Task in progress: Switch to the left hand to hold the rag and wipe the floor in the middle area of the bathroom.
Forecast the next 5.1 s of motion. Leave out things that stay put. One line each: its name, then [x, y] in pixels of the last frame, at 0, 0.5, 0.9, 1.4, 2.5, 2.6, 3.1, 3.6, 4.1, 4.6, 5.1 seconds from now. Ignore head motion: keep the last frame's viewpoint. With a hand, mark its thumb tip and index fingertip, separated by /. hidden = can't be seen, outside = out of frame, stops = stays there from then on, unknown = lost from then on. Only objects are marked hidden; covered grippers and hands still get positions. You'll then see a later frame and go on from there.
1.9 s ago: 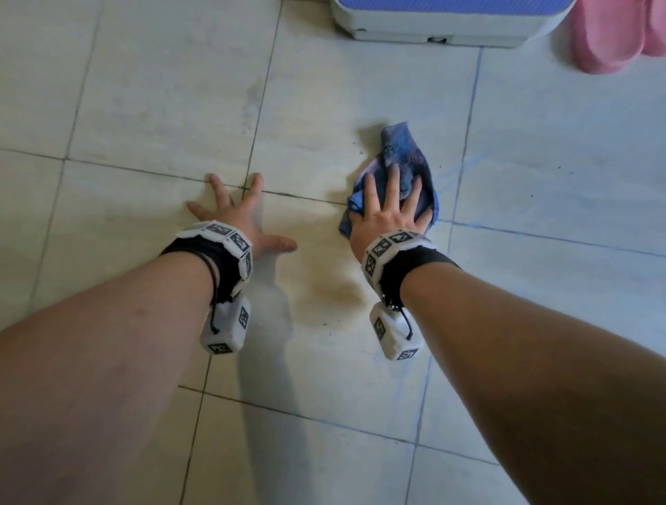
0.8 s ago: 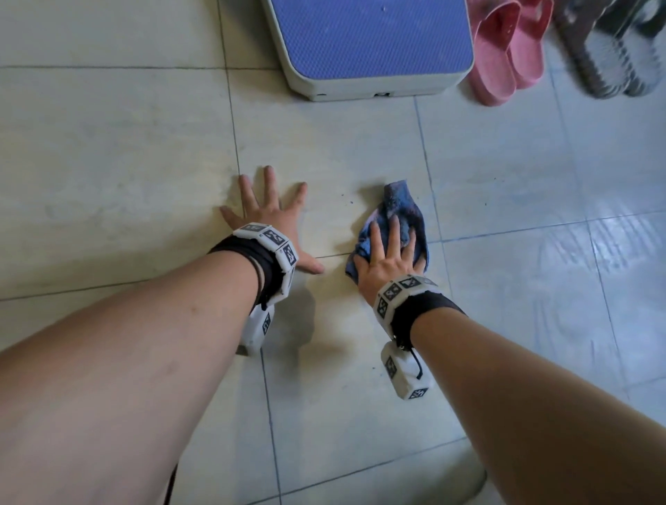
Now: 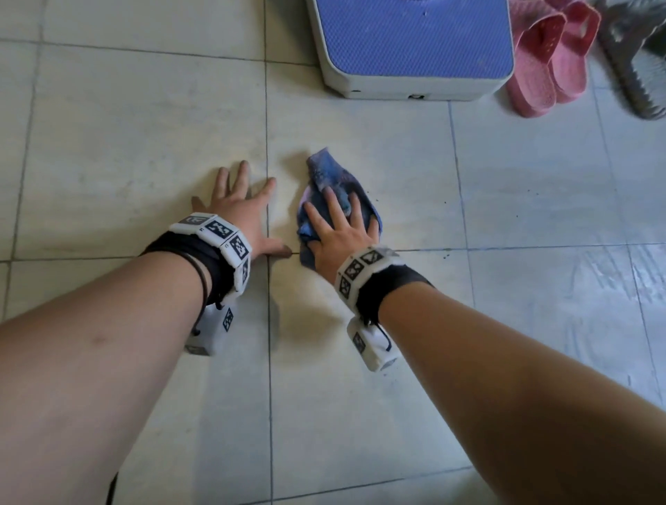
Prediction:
blue rag: [335, 200] [443, 216] [395, 192] [383, 189] [421, 235] [451, 235] [398, 224] [442, 242] [366, 307] [465, 278] [434, 237]
left hand: [291, 253]/[271, 177] [320, 250]/[294, 176] [318, 250]/[292, 175] [328, 247]/[308, 180] [321, 245]/[306, 176] [323, 245]/[306, 177] [322, 246]/[301, 183] [319, 248]/[301, 190] [317, 246]/[298, 190] [309, 246]/[288, 193] [339, 255]/[316, 197]
right hand: [305, 243]/[307, 200] [402, 229]/[423, 202] [363, 221]/[374, 186] [349, 224]/[360, 183] [387, 259]/[398, 226] [415, 257]/[431, 224] [363, 256]/[373, 219] [398, 262]/[414, 228] [328, 345]/[336, 301] [423, 297]/[438, 263] [396, 259]/[408, 226]

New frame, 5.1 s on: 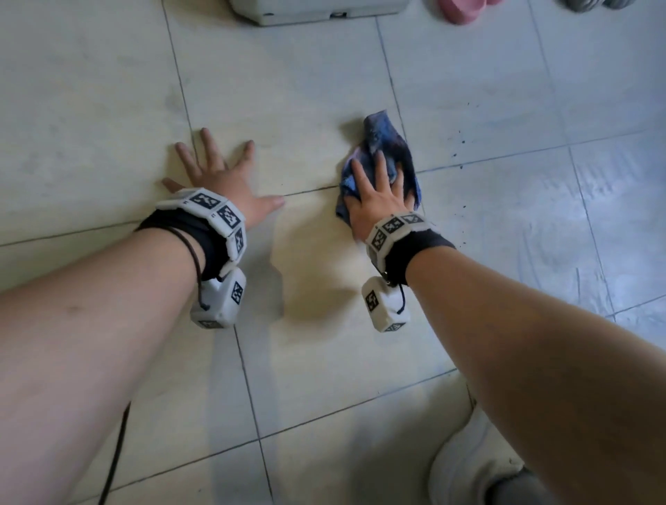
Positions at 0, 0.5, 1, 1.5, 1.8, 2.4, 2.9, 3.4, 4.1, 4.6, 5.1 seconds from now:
blue rag: [379, 165] [366, 147] [394, 92] [414, 114] [464, 103] [468, 119] [417, 154] [408, 140] [412, 94] [455, 104] [533, 98]
left hand: [285, 200]/[250, 143] [319, 181]/[297, 124] [340, 177]/[319, 102] [355, 176]/[339, 88] [354, 178]/[339, 88] [353, 176]/[339, 86] [349, 174]/[336, 85] [351, 177]/[334, 92] [354, 177]/[334, 91] [353, 177]/[336, 91] [359, 173]/[337, 90]
right hand: [345, 194]/[352, 158] [334, 181]/[336, 144] [365, 122]/[370, 87] [375, 139]/[390, 105] [425, 124]/[442, 96] [429, 144]/[446, 112] [383, 181]/[391, 148] [370, 162]/[374, 132] [379, 125]/[379, 94] [415, 128]/[424, 92] [493, 108]/[504, 91]

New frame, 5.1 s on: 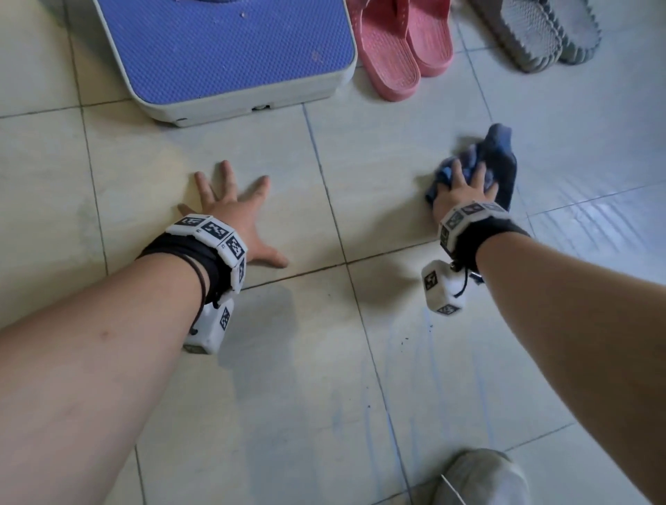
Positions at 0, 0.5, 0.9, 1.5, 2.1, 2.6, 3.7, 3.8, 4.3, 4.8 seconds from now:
blue rag: [481, 171] [429, 197] [339, 254] [354, 205] [483, 143] [482, 143] [486, 148] [472, 140] [508, 163] [496, 152]
left hand: [288, 266]/[266, 179] [287, 264]/[265, 182] [276, 259]/[259, 189] [299, 251]/[280, 189] [401, 213]/[402, 136] [410, 210]/[404, 135] [406, 206]/[421, 136] [405, 205]/[417, 136] [403, 207]/[422, 128] [397, 202]/[408, 131]
right hand: [438, 183]/[452, 162] [393, 224]/[400, 193] [307, 296]/[309, 254] [319, 236]/[318, 204] [441, 163]/[448, 137] [442, 165]/[449, 139] [438, 154]/[451, 134] [424, 150]/[436, 126] [464, 166]/[475, 147] [451, 158]/[461, 138]

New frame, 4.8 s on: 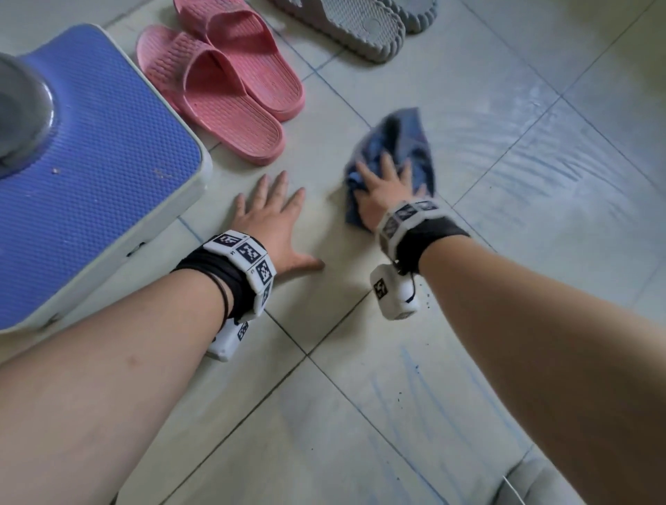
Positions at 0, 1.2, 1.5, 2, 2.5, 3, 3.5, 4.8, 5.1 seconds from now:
blue rag: [393, 162] [392, 127] [458, 123] [406, 184] [361, 277] [354, 281] [353, 363] [372, 382] [422, 381]
left hand: [325, 263]/[300, 184] [349, 248]/[330, 155] [349, 245]/[332, 154] [337, 235]/[330, 170] [322, 231]/[317, 182] [307, 262]/[302, 217] [309, 280]/[306, 238] [315, 335]/[320, 290] [314, 336]/[319, 292]
right hand: [355, 188]/[355, 160] [358, 156]/[360, 128] [416, 140]/[428, 116] [366, 211]/[370, 177] [315, 309]/[322, 268] [313, 324]/[310, 279] [328, 416]/[315, 369] [332, 431]/[323, 386] [385, 426]/[380, 377]

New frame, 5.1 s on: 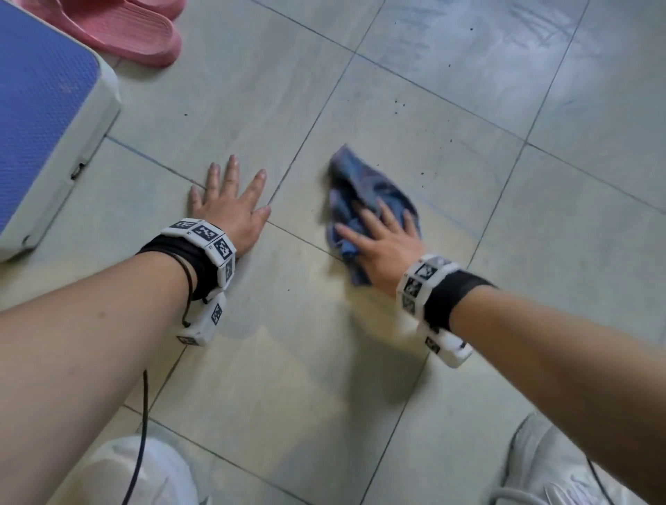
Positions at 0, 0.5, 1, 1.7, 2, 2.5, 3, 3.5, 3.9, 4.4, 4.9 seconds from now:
blue rag: [369, 210] [352, 215] [354, 193] [378, 161] [364, 218] [423, 227] [416, 234] [369, 278] [465, 262] [458, 324] [459, 313]
left hand: [266, 206]/[259, 170] [288, 201]/[281, 164] [297, 185]/[291, 150] [314, 164]/[310, 129] [320, 169]/[319, 137] [357, 192]/[345, 155] [362, 190]/[352, 153] [349, 197]/[348, 161] [351, 195]/[350, 160] [357, 196]/[350, 160] [374, 215]/[369, 177]
right hand: [349, 259]/[334, 222] [334, 262]/[319, 229] [330, 235]/[318, 203] [342, 197]/[338, 167] [325, 257]/[324, 225] [381, 252]/[388, 221] [364, 256]/[378, 224] [321, 310]/[328, 274] [415, 275]/[430, 245] [406, 340]/[427, 306] [403, 323]/[426, 294]

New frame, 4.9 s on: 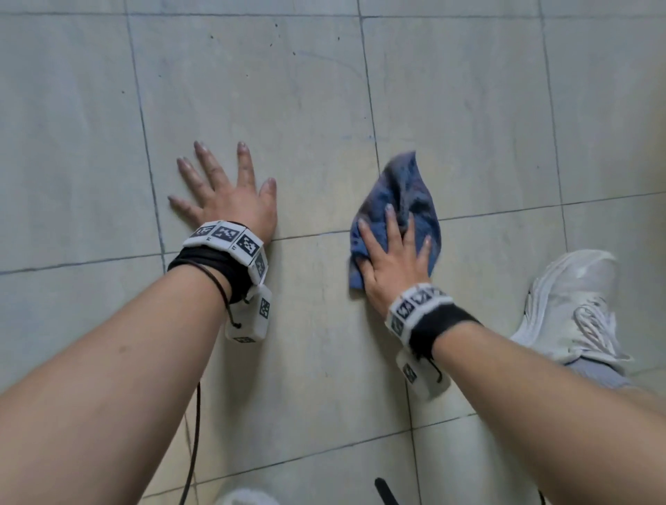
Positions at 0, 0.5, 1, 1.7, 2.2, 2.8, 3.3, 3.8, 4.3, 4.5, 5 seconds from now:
blue rag: [395, 217] [420, 240] [388, 183] [384, 162] [358, 120] [351, 95] [356, 56] [358, 110] [342, 59] [328, 110] [278, 89]
left hand: [270, 179]/[240, 145] [270, 177]/[239, 141] [271, 176]/[238, 141] [282, 155]/[247, 119] [282, 126]/[235, 94] [282, 124]/[234, 89] [282, 127]/[235, 89] [287, 127]/[230, 78] [273, 128]/[224, 78] [220, 142]/[145, 91] [162, 176]/[63, 131]
right hand: [356, 256]/[361, 218] [385, 282]/[390, 238] [350, 223]/[352, 185] [344, 199]/[348, 161] [322, 160]/[324, 120] [314, 132]/[318, 93] [315, 90]/[323, 53] [321, 147]/[328, 106] [307, 100]/[312, 59] [295, 162]/[292, 122] [252, 140]/[249, 97]

